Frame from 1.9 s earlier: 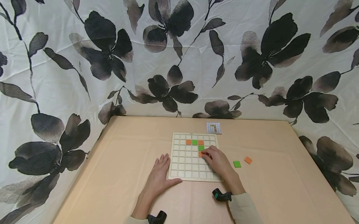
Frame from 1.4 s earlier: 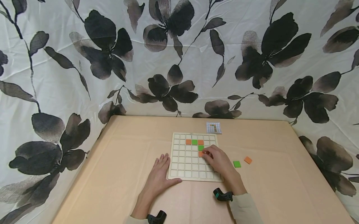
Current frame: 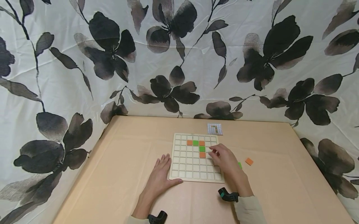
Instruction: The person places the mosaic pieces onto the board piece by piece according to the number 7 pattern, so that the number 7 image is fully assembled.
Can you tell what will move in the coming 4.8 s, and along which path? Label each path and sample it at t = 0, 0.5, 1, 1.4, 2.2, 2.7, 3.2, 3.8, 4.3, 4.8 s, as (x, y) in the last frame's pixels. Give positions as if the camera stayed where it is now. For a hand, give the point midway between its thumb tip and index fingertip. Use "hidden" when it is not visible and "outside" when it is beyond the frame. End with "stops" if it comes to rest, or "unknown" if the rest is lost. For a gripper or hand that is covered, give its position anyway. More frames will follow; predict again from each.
right hand: (208, 152) (211, 152) (212, 153) (216, 153) (225, 150) (231, 152) (233, 158) (233, 163) (233, 166) (236, 166)

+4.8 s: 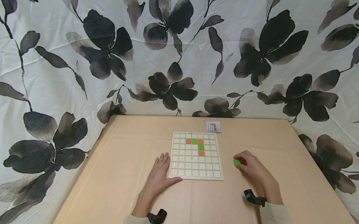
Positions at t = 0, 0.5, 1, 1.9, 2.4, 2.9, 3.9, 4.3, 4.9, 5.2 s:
green square mosaic tile: (237, 162) (237, 162) (237, 160) (231, 156) (224, 158) (217, 157) (207, 158) (204, 160) (199, 163) (198, 163)
right hand: (235, 163) (235, 164) (235, 162) (229, 157) (222, 160) (217, 157) (205, 160) (203, 161) (198, 164) (198, 164)

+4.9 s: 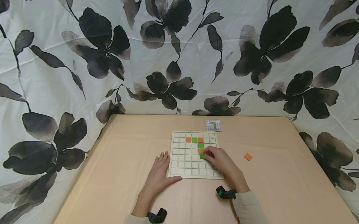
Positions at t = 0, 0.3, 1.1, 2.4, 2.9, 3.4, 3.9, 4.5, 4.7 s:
right hand: (202, 157) (201, 157) (201, 159) (202, 158) (207, 155) (209, 154) (215, 154) (224, 152) (227, 152)

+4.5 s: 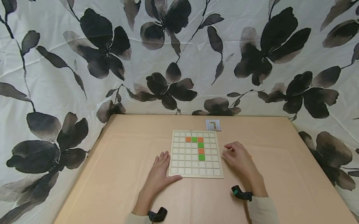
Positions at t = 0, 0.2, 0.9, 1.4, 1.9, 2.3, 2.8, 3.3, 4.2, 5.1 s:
orange square mosaic tile: (251, 156) (251, 156) (251, 156) (251, 156) (251, 156) (247, 155) (247, 156) (247, 156) (247, 158) (240, 150)
right hand: (224, 151) (227, 151) (236, 151) (240, 152) (244, 154) (246, 156) (246, 157) (246, 158) (245, 158) (240, 150)

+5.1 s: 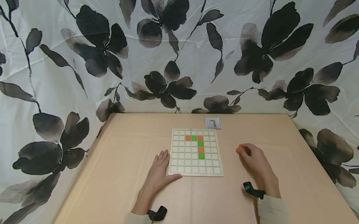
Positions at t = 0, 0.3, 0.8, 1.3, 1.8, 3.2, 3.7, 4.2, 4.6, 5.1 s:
orange square mosaic tile: (240, 149) (236, 149) (231, 149) (227, 150) (222, 151) (205, 158) (201, 161) (201, 163) stops
right hand: (240, 150) (236, 149) (232, 150) (228, 151) (223, 152) (204, 160) (201, 163) stops

